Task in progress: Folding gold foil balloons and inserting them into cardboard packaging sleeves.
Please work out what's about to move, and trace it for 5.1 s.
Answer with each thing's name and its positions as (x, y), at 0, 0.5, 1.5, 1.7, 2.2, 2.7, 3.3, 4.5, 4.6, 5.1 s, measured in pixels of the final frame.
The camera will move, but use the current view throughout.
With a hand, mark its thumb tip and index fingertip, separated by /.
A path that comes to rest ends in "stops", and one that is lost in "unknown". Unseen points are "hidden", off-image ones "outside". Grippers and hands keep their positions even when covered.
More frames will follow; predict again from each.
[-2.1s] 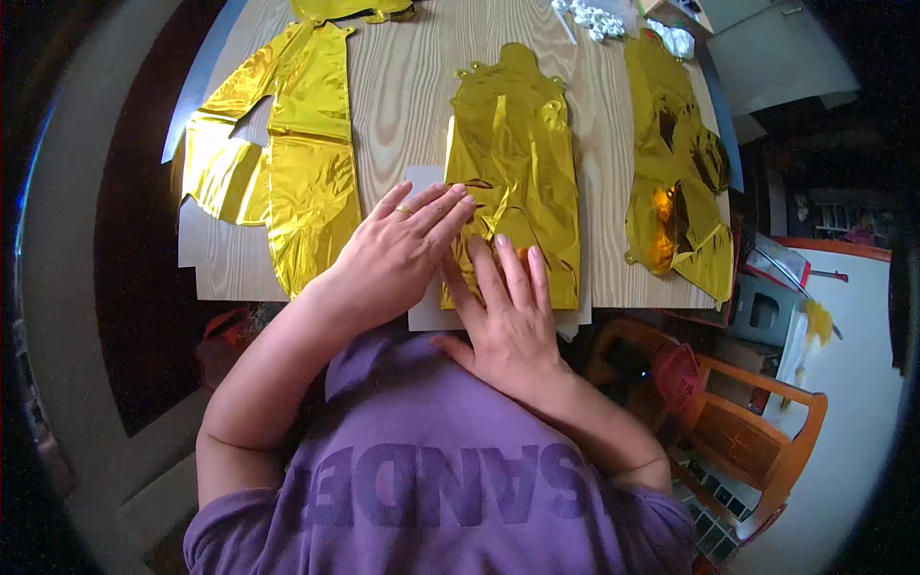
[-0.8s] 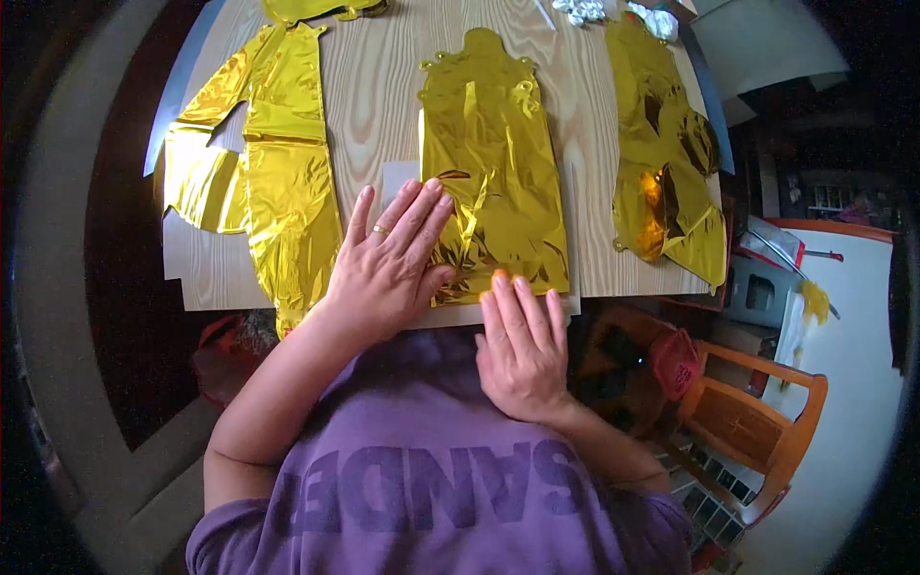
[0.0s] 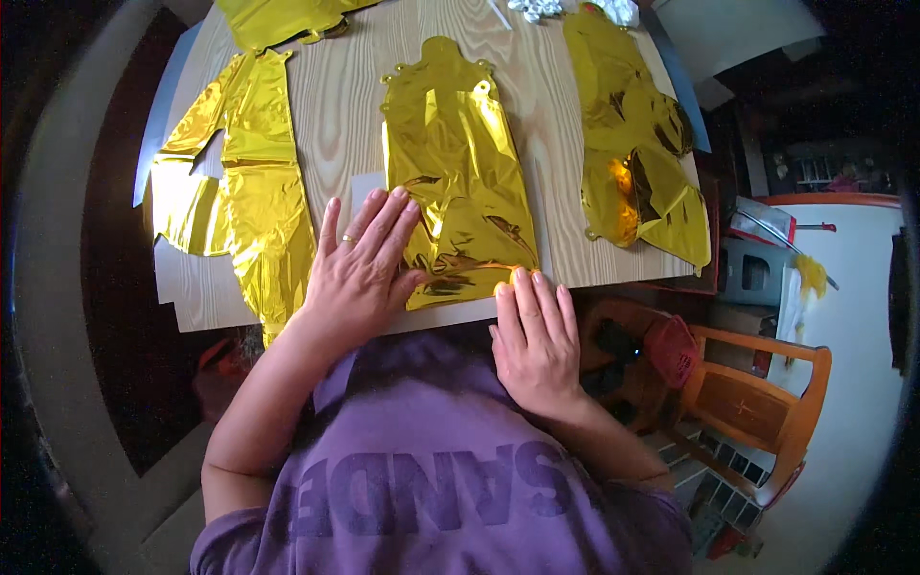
gold foil balloon: (457, 178) (456, 160) (454, 160) (441, 161) (442, 168) (444, 173) (481, 263) (467, 331) (466, 346) (473, 358)
grey cardboard backing card: (446, 252) (446, 252) (446, 252) (446, 252) (446, 252) (447, 254) (465, 317) (456, 358) (455, 361) (462, 371)
left hand: (412, 274)/(412, 204) (510, 317)/(545, 259) (452, 264)/(433, 188) (445, 274)/(410, 193) (399, 247)/(364, 158) (434, 270)/(403, 185) (377, 289)/(334, 207) (392, 305)/(408, 272) (395, 310)/(407, 287) (382, 306)/(374, 319)
right hand: (500, 328)/(505, 285) (489, 333)/(484, 290) (459, 251)/(482, 178) (448, 258)/(471, 178) (442, 273)/(466, 181) (480, 246)/(510, 182) (539, 312)/(527, 289) (543, 323)/(539, 294) (544, 328)/(546, 309) (561, 297)/(570, 278)

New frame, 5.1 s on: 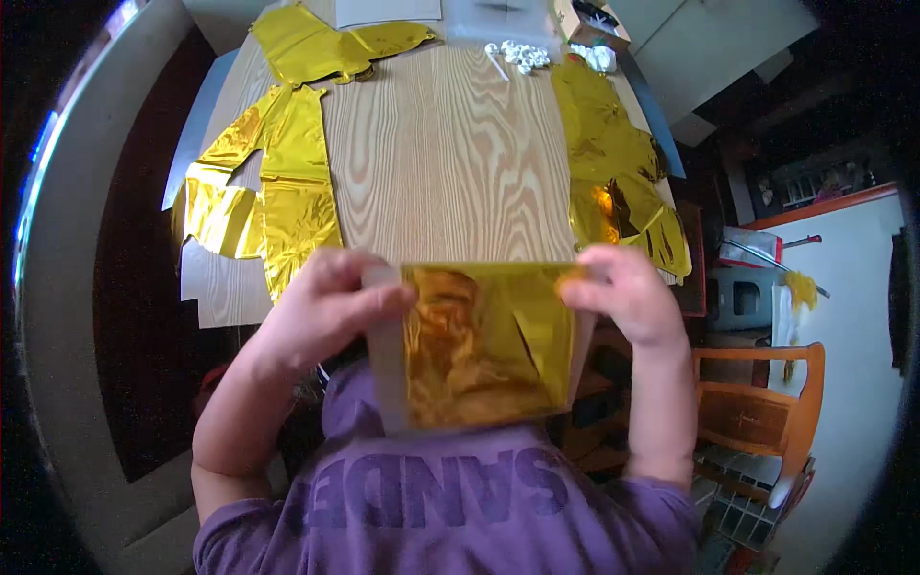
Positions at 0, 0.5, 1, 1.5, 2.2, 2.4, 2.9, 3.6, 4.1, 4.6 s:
gold foil balloon: (486, 342) (499, 277) (492, 286) (470, 283) (493, 284) (471, 268) (478, 251) (463, 249) (474, 242) (451, 244)
grey cardboard backing card: (477, 348) (493, 290) (482, 298) (471, 292) (489, 299) (474, 277) (472, 263) (464, 263) (469, 260) (455, 266)
left hand: (411, 289)/(401, 305) (486, 279)/(485, 214) (476, 291)/(483, 231) (467, 225)/(458, 230) (479, 205)/(481, 210) (441, 212)/(422, 208) (474, 273)/(459, 202) (466, 276)/(453, 202) (508, 276)/(457, 199) (471, 275)/(420, 203)
right hand: (558, 292)/(565, 278) (529, 235)/(542, 222) (544, 324)/(540, 325) (541, 319)/(536, 317) (589, 315)/(584, 309) (542, 294)/(541, 293) (529, 290)/(538, 286) (448, 257)/(471, 192) (454, 260)/(462, 198) (453, 251)/(469, 187)

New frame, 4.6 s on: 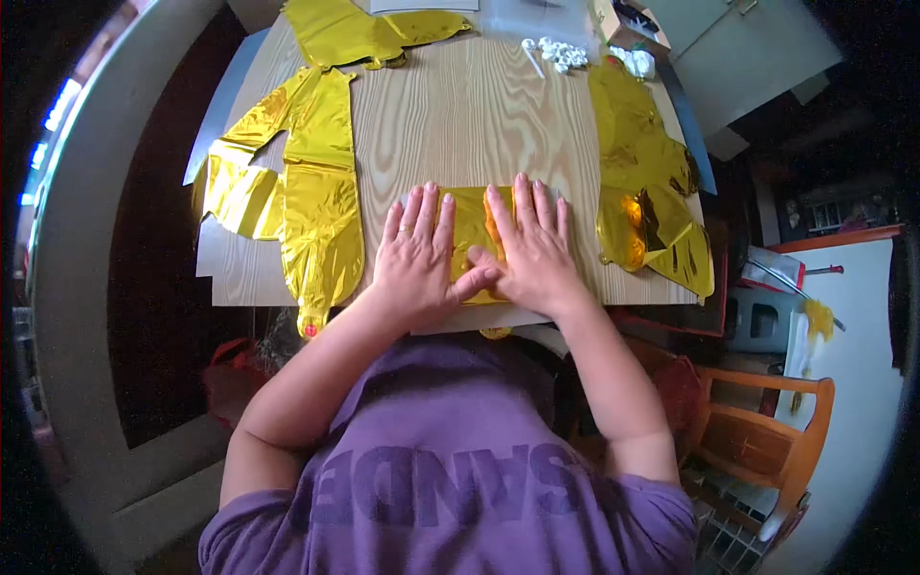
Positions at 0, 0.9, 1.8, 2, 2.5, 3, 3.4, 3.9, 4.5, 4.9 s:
gold foil balloon: (471, 241) (492, 245) (488, 243) (489, 243) (477, 232) stops
grey cardboard backing card: (474, 264) (498, 280) (578, 113) (484, 162) (474, 221) stops
left hand: (490, 274)/(443, 197) (489, 250)/(451, 193) (483, 255)/(450, 193) (482, 255)/(448, 194) (453, 219)/(428, 169) (406, 185)/(404, 154) (434, 290)/(470, 252) (430, 298)/(452, 264) (433, 297)/(446, 257) (430, 298)/(446, 259)
right hand: (473, 248)/(494, 185) (569, 318)/(555, 327) (629, 161)/(628, 166) (559, 195)/(570, 199) (540, 187)/(541, 169) (515, 185)/(508, 161) (528, 194)/(521, 166) (521, 197)/(519, 167) (543, 48)/(537, 48) (545, 44)/(547, 43)

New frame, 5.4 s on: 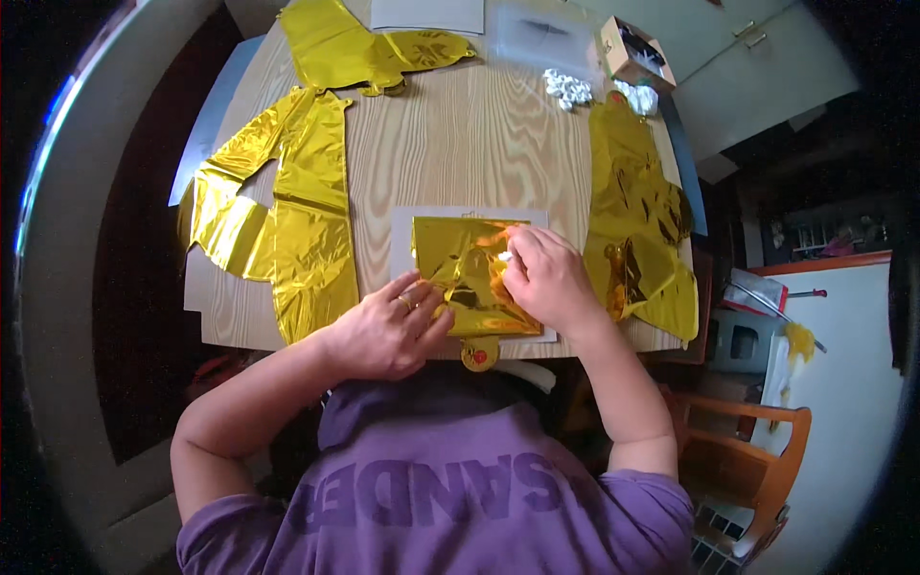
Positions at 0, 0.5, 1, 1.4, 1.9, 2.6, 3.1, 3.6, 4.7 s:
gold foil balloon: (474, 276) (479, 278) (482, 284) (484, 295) (490, 261) (482, 277) (479, 279) (467, 275) (481, 281)
small white ribbon bundle: (506, 256) (530, 242) hidden hidden hidden hidden hidden hidden hidden
left hand: (425, 350)/(446, 309) (418, 284)/(442, 266) (419, 250)/(440, 232) (420, 281)/(442, 259) (443, 248)/(449, 235) (438, 361)/(456, 260) (462, 326)/(452, 232) (460, 311)/(439, 220) (465, 331)/(448, 250)
right hand: (514, 258)/(520, 250) (541, 244)/(540, 234) (500, 307)/(513, 274) (508, 359)/(500, 343) (506, 256)/(527, 242) (497, 271)/(512, 222) (520, 263)/(533, 214) (480, 267)/(499, 209) (543, 54)/(556, 59)

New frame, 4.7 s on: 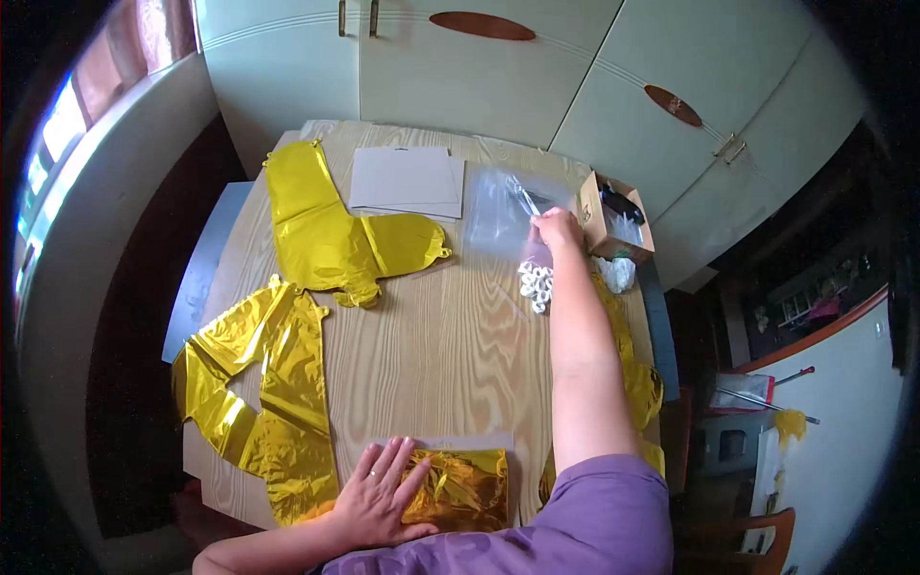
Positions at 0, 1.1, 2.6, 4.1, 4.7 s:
gold foil balloon: (453, 489) (455, 488) (451, 519) (437, 531) outside
grey cardboard backing card: (448, 482) (448, 482) (443, 519) (428, 529) (430, 574)
clear plastic bag with warning text: (515, 206) (452, 416) (430, 416) (419, 491) (432, 561)
left hand: (438, 529)/(424, 460) (369, 411)/(396, 392) (402, 433)/(399, 423) (354, 488)/(377, 457) (390, 560)/(401, 550)
right hand: (528, 220)/(541, 223) (564, 447)/(597, 412) (455, 561)/(451, 545) (450, 561)/(440, 552) (515, 543)/(499, 533)

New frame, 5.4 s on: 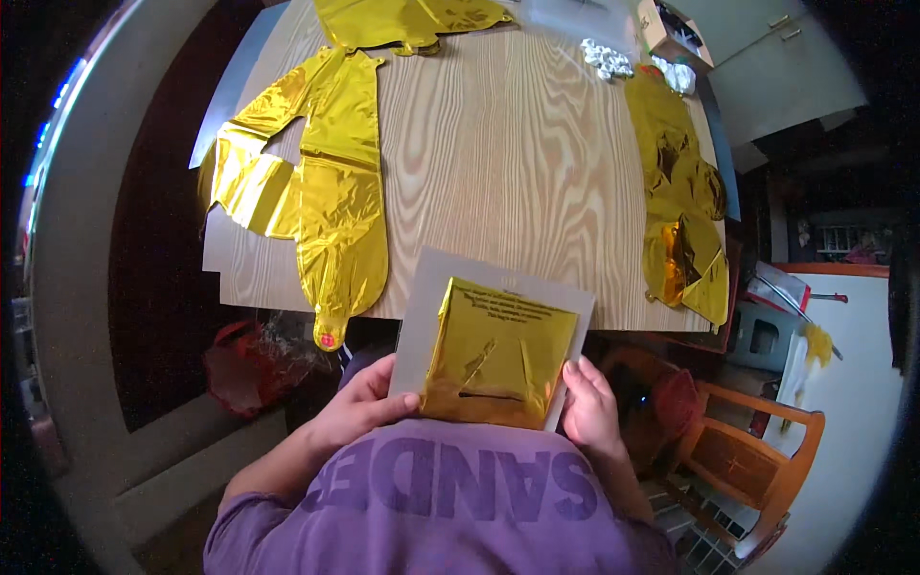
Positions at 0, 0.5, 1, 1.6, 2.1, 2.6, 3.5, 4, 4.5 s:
gold foil balloon: (496, 356) (492, 355) (487, 308) (502, 285) (505, 254) (513, 255) (517, 257) (514, 290) (513, 280)
grey cardboard backing card: (490, 345) (488, 344) (481, 307) (496, 285) (498, 254) (502, 255) (509, 258) (506, 288) (506, 280)
clear plastic bag with warning text: (492, 342) (488, 344) (481, 307) (496, 287) (497, 258) (502, 258) (509, 264) (505, 292) (506, 284)
left hand: (421, 398)/(434, 355) (428, 304)/(442, 286) (430, 387)/(392, 293) (450, 360)/(418, 282) (447, 338)/(428, 265) (523, 239)/(508, 181) (438, 351)/(412, 316) (430, 355)/(411, 301) (429, 346)/(414, 296)
right hand: (572, 361)/(550, 353) (574, 323)/(551, 316) (554, 374)/(559, 325) (548, 358)/(549, 359) (563, 343)/(590, 333) (513, 329)/(509, 310) (585, 329)/(601, 318) (558, 361)/(554, 335) (562, 355)/(559, 341)

